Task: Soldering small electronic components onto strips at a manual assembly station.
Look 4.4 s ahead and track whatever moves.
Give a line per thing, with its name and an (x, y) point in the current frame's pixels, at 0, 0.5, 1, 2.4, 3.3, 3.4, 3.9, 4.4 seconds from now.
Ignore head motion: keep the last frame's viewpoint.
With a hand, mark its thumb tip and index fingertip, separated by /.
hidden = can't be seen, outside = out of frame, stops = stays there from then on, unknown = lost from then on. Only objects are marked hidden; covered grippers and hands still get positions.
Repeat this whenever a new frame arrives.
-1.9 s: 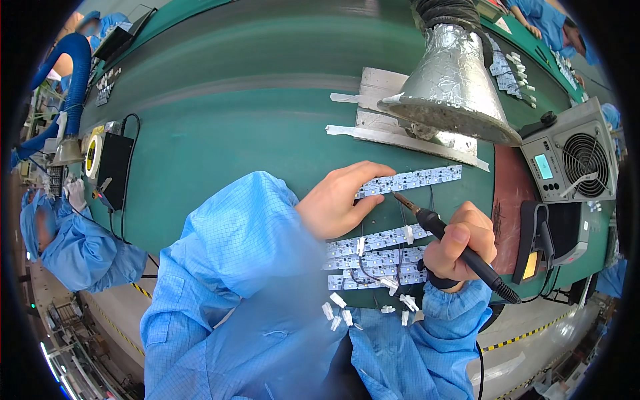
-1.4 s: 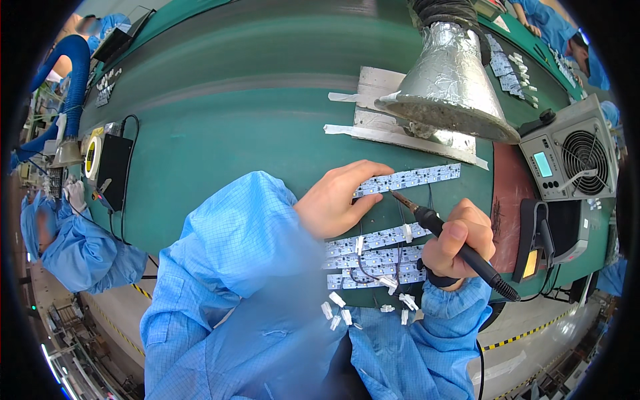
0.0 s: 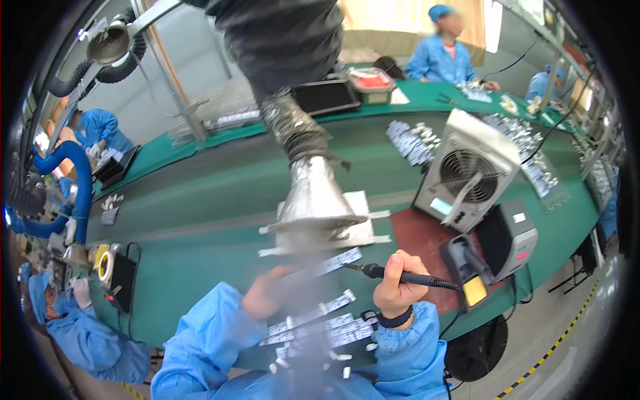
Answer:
black soldering iron: (398, 275) (419, 201) (437, 220) (423, 233) (426, 236) (420, 239) (424, 243) (436, 262)
right hand: (392, 257)/(390, 267) (421, 182)/(407, 185) (460, 206)/(437, 216) (448, 222)/(428, 229) (451, 221)/(430, 230) (446, 223)/(423, 233) (451, 227)/(425, 236) (479, 256)/(447, 266)

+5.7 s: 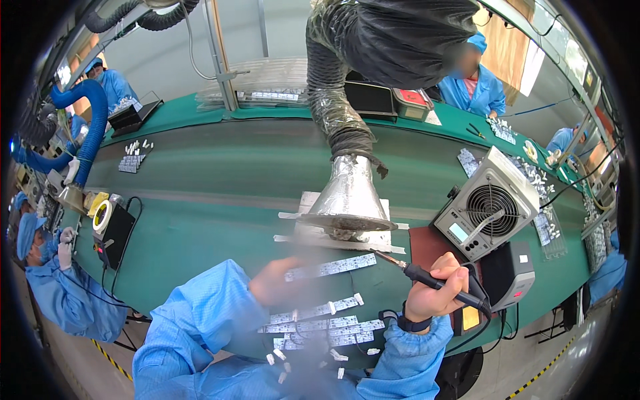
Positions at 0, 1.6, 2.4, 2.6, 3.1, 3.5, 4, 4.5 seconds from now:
black soldering iron: (430, 280) (385, 275) (384, 276) (386, 276) (405, 271) (416, 264) stops
right hand: (461, 268)/(437, 279) (393, 253)/(386, 270) (392, 254)/(385, 271) (395, 253)/(387, 270) (421, 247)/(406, 267) (428, 240)/(416, 258) (422, 237)/(411, 250) (421, 237)/(409, 249)

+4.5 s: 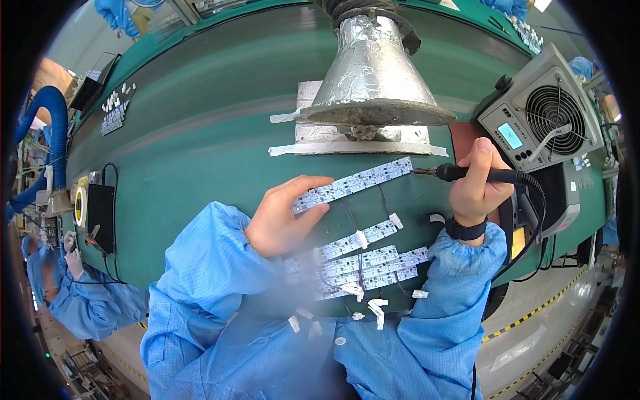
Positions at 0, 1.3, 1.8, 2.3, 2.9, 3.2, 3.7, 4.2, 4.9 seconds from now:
black soldering iron: (470, 174) (489, 165) (491, 163) (484, 160) (490, 159) (482, 155) (489, 160) stops
long white circuit strip with three wired connectors: (353, 183) (344, 195) (344, 195) (344, 195) (344, 195) (344, 195) (344, 195) (347, 190) (346, 188)
right hand: (482, 140)/(462, 155) (511, 142)/(484, 155) (513, 139)/(486, 157) (510, 136)/(482, 153) (513, 140)/(489, 152) (509, 134)/(485, 145) (511, 138)/(486, 149) (512, 141)/(486, 155) (513, 141)/(487, 159)

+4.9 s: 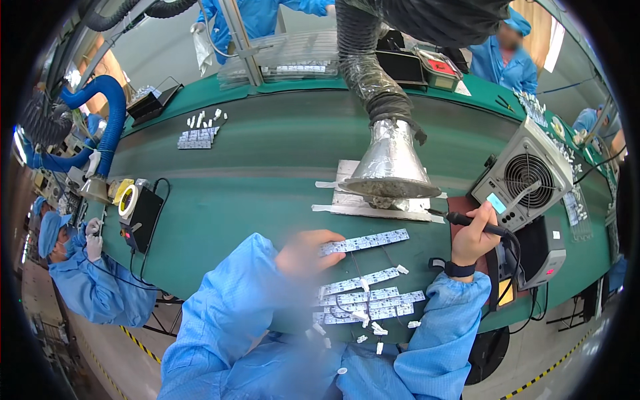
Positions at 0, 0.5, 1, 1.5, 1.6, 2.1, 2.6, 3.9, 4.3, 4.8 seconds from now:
black soldering iron: (471, 222) (473, 222) (473, 222) (471, 221) (470, 221) (474, 221) (484, 231) (485, 230) (472, 218) (472, 217)
long white circuit strip with three wired connectors: (365, 242) (363, 234) (362, 235) (298, 228) (276, 209) (291, 211) stops
bunch of long circuit strips with white connectors: (197, 139) (197, 139) (197, 139) (197, 139) (197, 139) (197, 139) (223, 134) (206, 139) (312, 252) (373, 270)
left hand: (339, 254)/(340, 239) (340, 248)/(341, 232) (339, 248)/(339, 236) (272, 242)/(276, 236) (255, 229)/(258, 222) (235, 177)/(233, 171) (216, 128)/(210, 125) (195, 137)/(201, 126) (266, 259)/(284, 224) (336, 284)/(363, 259)
right hand: (488, 202)/(469, 219) (492, 202)/(473, 216) (491, 201)/(472, 216) (487, 199)/(469, 215) (486, 198)/(469, 214) (491, 204)/(474, 218) (508, 214)/(490, 225) (508, 217)/(492, 224) (492, 199)/(474, 211) (491, 196)/(471, 208)

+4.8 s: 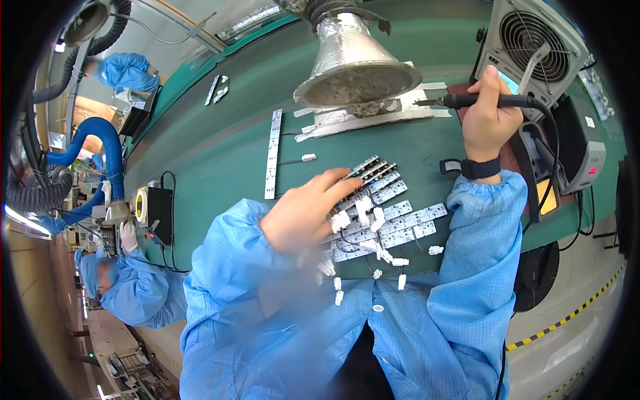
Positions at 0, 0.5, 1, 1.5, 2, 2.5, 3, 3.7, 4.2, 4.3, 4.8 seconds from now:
black soldering iron: (476, 101) (475, 102) (474, 101) (473, 100) (481, 107) (494, 119) (499, 123) (493, 108) (491, 100) (481, 112) (440, 133)
bunch of long circuit strips with white connectors: (345, 190) (356, 190) (373, 197) (405, 188) (400, 199) stops
medium white circuit strip with two wired connectors: (212, 90) (212, 90) (212, 90) (212, 90) (212, 90) (227, 79) (230, 92) (239, 182) (189, 170) (216, 158) (358, 155)
small white circuit board with one wired connector: (221, 94) (221, 94) (221, 94) (221, 94) (221, 94) (241, 86) (230, 100) (224, 218) stops
left hand: (336, 217)/(359, 180) (342, 213)/(362, 181) (356, 236)/(383, 197) (389, 219)/(406, 188) (317, 194)/(322, 171) (240, 95)/(234, 89) (232, 108)/(227, 102) (226, 207)/(219, 193) (195, 182)/(195, 170) (220, 188)/(223, 167) (351, 174)/(354, 152)
right hand: (491, 68)/(472, 90) (484, 70)/(468, 92) (487, 69)/(469, 91) (484, 69)/(467, 91) (498, 78)/(481, 99) (514, 94)/(501, 113) (523, 101)/(509, 118) (513, 83)/(495, 98) (512, 72)/(491, 90) (498, 79)/(477, 102) (458, 101)/(452, 130)

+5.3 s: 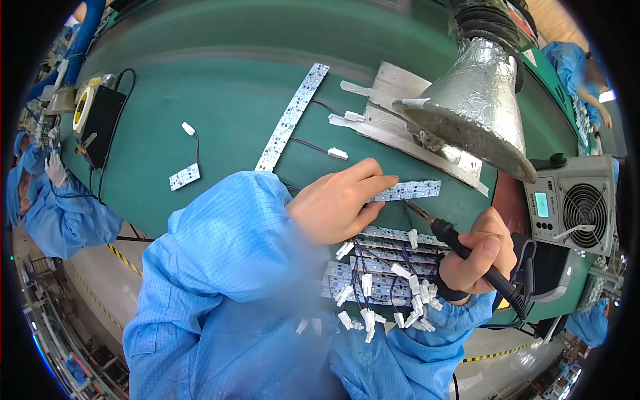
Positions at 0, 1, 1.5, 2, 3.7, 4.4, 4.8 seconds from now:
black soldering iron: (464, 250) (461, 246) (495, 234) (494, 232) (517, 221) stops
medium white circuit strip with two wired connectors: (402, 191) (403, 190) (402, 191) (403, 191) (289, 94) (283, 99) (283, 99)
small white circuit board with one wired connector: (184, 177) (184, 177) (184, 177) (184, 177) hidden (185, 181) (225, 184)
left hand: (375, 206)/(392, 182) (376, 206)/(393, 181) (374, 203)/(394, 180) (374, 203)/(394, 179) (285, 113)/(274, 96) (197, 170)/(186, 155) (247, 181)/(251, 153)
right hand: (492, 237)/(470, 242) (486, 231)/(468, 237) (522, 219)/(502, 210) (515, 212)/(499, 199) (543, 207)/(518, 214) stops

